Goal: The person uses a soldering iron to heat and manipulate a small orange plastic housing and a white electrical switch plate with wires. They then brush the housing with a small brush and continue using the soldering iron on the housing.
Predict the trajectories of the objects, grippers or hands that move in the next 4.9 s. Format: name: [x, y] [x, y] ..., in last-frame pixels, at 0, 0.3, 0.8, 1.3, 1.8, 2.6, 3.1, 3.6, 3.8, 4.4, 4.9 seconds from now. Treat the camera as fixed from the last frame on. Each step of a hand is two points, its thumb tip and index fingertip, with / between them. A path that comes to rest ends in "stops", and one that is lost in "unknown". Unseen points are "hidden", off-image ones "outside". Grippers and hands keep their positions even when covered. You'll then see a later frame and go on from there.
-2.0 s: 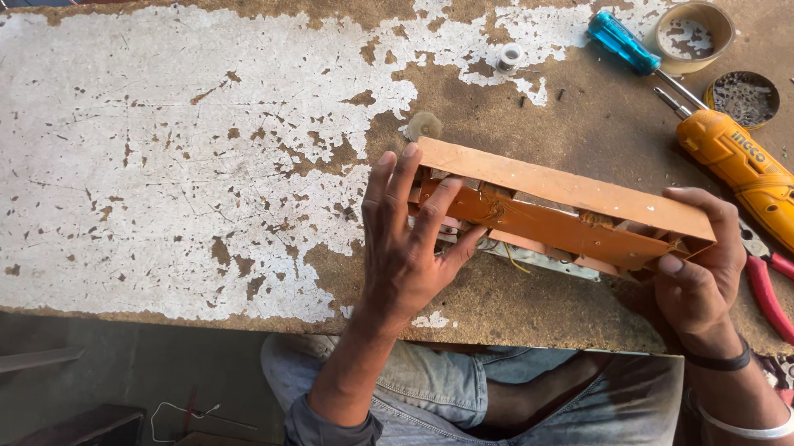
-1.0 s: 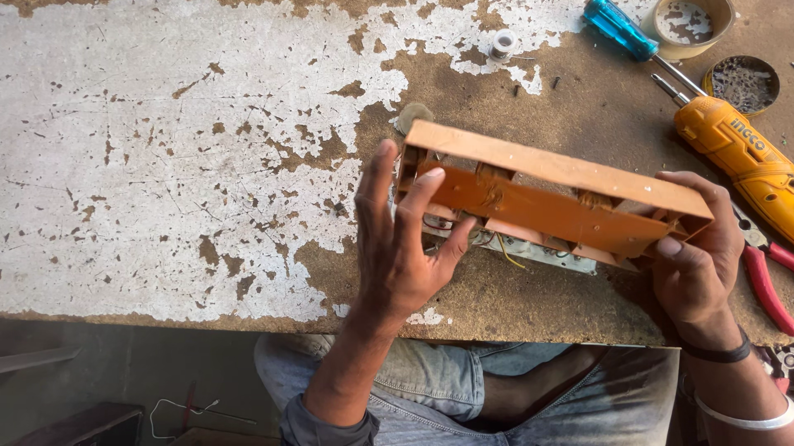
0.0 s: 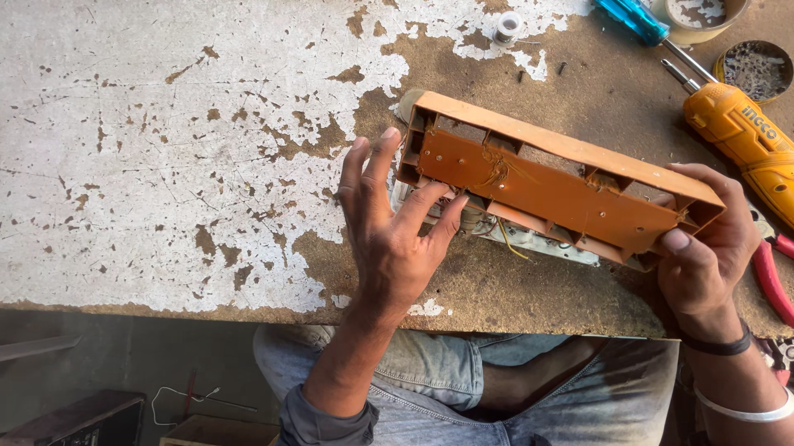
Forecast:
orange plastic housing: [556, 182] [556, 186] [557, 181] [554, 174] [555, 175] [548, 174] [498, 202] [478, 205] [487, 206] [486, 200] [492, 205]
red-handled paint brush: hidden hidden hidden hidden hidden hidden outside outside outside outside [641, 165]
left hand: [462, 204]/[444, 190] [464, 207]/[451, 189] [468, 208]/[456, 190] [476, 210]/[457, 186] [477, 211]/[459, 186] [495, 230]/[484, 207] [496, 252]/[477, 202] [493, 245]/[475, 190] [491, 250]/[486, 193] [487, 248]/[482, 187] [492, 245]/[471, 178]
right hand: [672, 232]/[681, 174] [672, 240]/[682, 178] [671, 224]/[676, 174] [671, 217]/[667, 168] [669, 216]/[667, 168] [669, 213]/[665, 164] [647, 270]/[666, 186] outside outside outside [693, 187]/[703, 168]

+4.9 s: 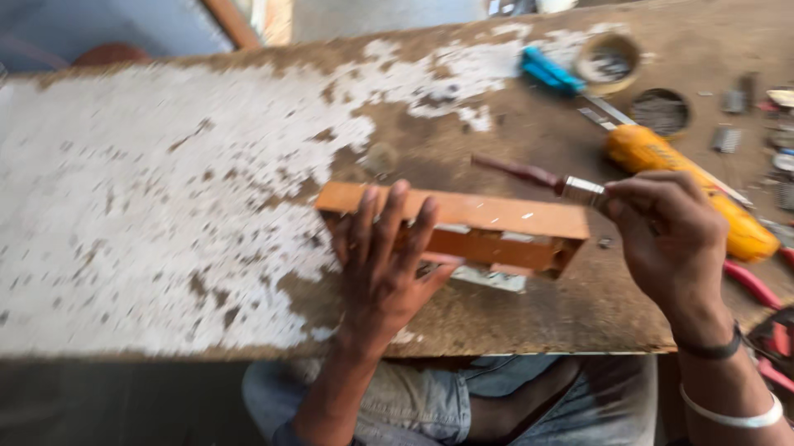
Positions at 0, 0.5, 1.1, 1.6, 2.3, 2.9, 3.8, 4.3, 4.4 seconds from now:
orange plastic housing: [452, 230] [451, 227] [439, 212] [440, 206] [448, 205] [454, 206] [450, 201] [441, 194] [441, 193]
red-handled paint brush: [564, 187] [616, 197] [701, 214] [574, 298] [533, 287] [546, 287] [630, 268] [627, 261] [624, 261]
left hand: [458, 267]/[428, 208] [445, 256]/[421, 203] [444, 252]/[412, 195] [443, 246]/[409, 200] [445, 243]/[422, 202] [446, 236]/[426, 201] [445, 245]/[417, 197] [445, 246]/[402, 189] [445, 245]/[402, 189]
right hand: [617, 203]/[621, 186] [523, 262]/[526, 227] [682, 218]/[702, 203] [532, 282]/[533, 252] [508, 268]/[513, 237] [508, 277]/[504, 245] [615, 265]/[600, 252] [607, 251]/[593, 242] [605, 252]/[591, 243]

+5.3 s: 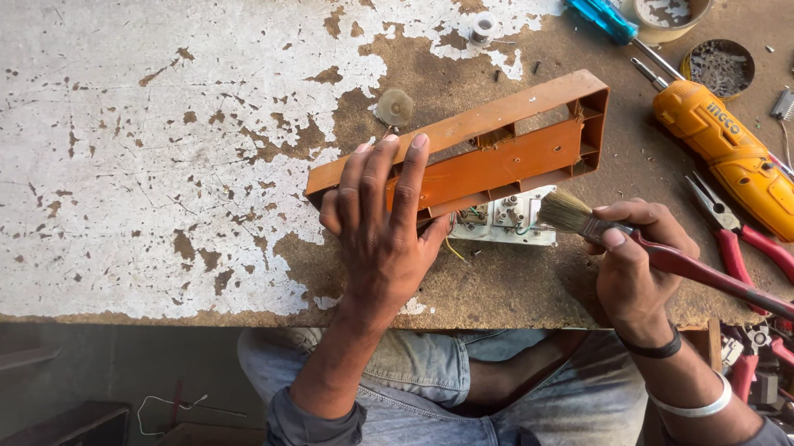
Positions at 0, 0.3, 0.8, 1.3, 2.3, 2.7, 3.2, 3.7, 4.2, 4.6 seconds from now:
orange plastic housing: [459, 157] [456, 166] [464, 159] [470, 152] [466, 162] [464, 164] [467, 169] [467, 182] [466, 162] [468, 167]
red-handled paint brush: [658, 254] [654, 260] [665, 269] [626, 278] [553, 295] [639, 278] [620, 259] [661, 230] [693, 248] [667, 221]
left hand: [450, 216]/[420, 147] [443, 211]/[424, 151] [450, 217]/[428, 149] [452, 217]/[434, 149] [446, 213]/[430, 151] [447, 214]/[431, 153] [442, 204]/[449, 161] [442, 207]/[449, 166] [448, 219]/[436, 152] [445, 216]/[442, 157]
right hand: [618, 231]/[608, 218] [611, 236]/[603, 223] [622, 244]/[610, 228] [700, 236]/[685, 227] [519, 291]/[533, 248] [593, 243]/[603, 221] [554, 234]/[569, 205] [633, 218]/[600, 223] [680, 231]/[649, 219] [633, 204]/[602, 200]

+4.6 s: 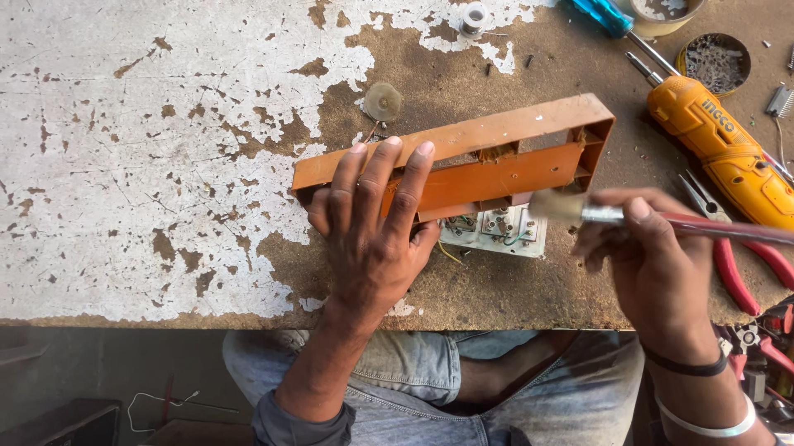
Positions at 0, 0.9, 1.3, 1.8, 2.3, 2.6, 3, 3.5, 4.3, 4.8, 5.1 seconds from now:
orange plastic housing: [453, 166] [451, 169] [454, 158] [454, 177] [450, 168] [453, 164] [452, 166] [450, 166] [461, 182] [451, 161] [457, 163]
red-handled paint brush: [658, 222] [614, 244] [688, 217] [702, 236] [699, 225] [694, 221] [692, 229] [614, 277] [641, 234] [672, 235] [629, 267]
left hand: [432, 216]/[425, 158] [431, 202]/[429, 163] [432, 213]/[413, 149] [433, 220]/[411, 155] [433, 223]/[411, 152] [433, 223]/[411, 152] [432, 223]/[411, 152] [433, 225]/[414, 155] [438, 207]/[443, 172] [440, 218]/[410, 149] [440, 217]/[418, 150]
right hand: [623, 204]/[592, 199] [580, 228]/[573, 207] [685, 213]/[660, 211] [692, 221]/[667, 210] [681, 216]/[660, 206] [685, 216]/[662, 206] [684, 221]/[665, 213] [593, 254]/[602, 232] [590, 230]/[569, 222] [671, 233]/[633, 242] [618, 253]/[597, 239]

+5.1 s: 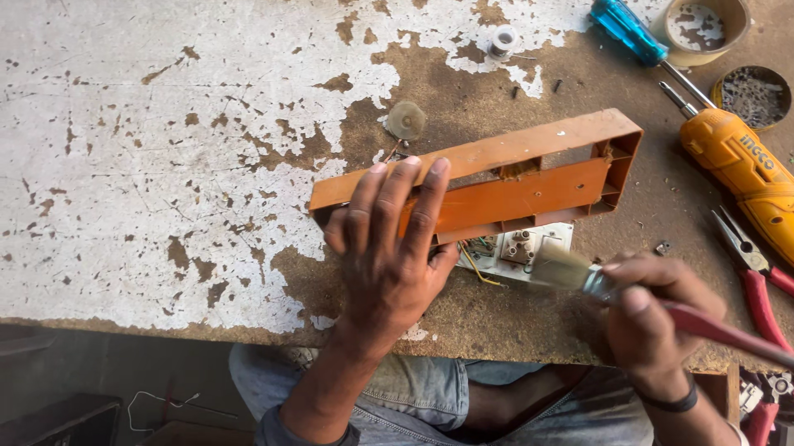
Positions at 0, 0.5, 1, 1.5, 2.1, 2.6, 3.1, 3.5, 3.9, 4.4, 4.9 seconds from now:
orange plastic housing: [476, 188] [486, 201] [491, 198] [483, 197] [489, 192] [485, 205] [499, 228] [502, 223] [469, 217] [510, 193] [514, 195]
red-handled paint brush: [654, 306] [611, 300] [608, 300] [741, 262] [737, 239] [643, 223] [640, 214] stops
left hand: [455, 241]/[438, 175] [459, 234]/[457, 203] [459, 232]/[459, 198] [460, 252]/[427, 180] [461, 249]/[432, 175] [466, 261]/[444, 191] [481, 256]/[492, 240] [480, 258]/[508, 230] [465, 258]/[485, 221] [491, 251]/[508, 184] [492, 251]/[507, 186]
right hand: [641, 290]/[619, 273] [554, 272]/[556, 245] [565, 272]/[563, 250] [756, 255]/[723, 257] [741, 230]/[718, 224] [663, 217]/[656, 182] [655, 277]/[639, 224] [631, 253]/[630, 217] outside outside [768, 311]/[760, 292]

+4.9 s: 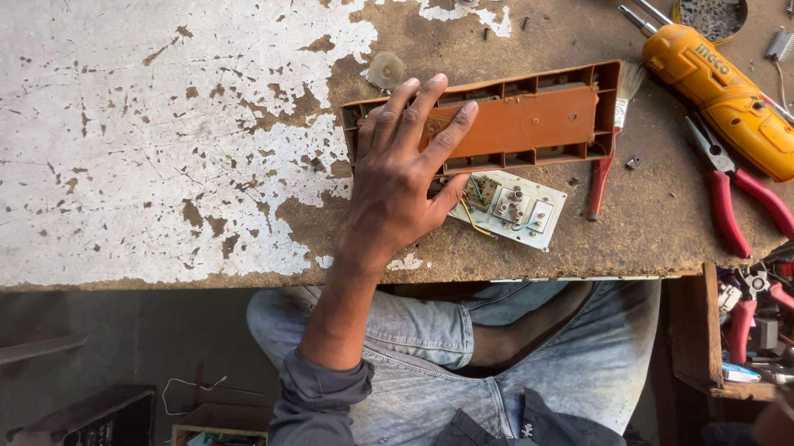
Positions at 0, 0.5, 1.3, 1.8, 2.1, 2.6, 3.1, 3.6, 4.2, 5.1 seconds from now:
orange plastic housing: [481, 120] [467, 126] stops
red and black soldering iron: [765, 148] [677, 163] [608, 175] [612, 171] [609, 177] [606, 179] [601, 178] [609, 181] [689, 177] [624, 178]
right hand: [719, 199]/[712, 185] [708, 181]/[697, 170] [632, 185]/[627, 175] [625, 213]/[613, 200] [628, 218]/[611, 199] [626, 219]/[607, 198] [618, 223]/[601, 210] [632, 228]/[615, 211] [730, 199]/[722, 194] [643, 200]/[648, 186]

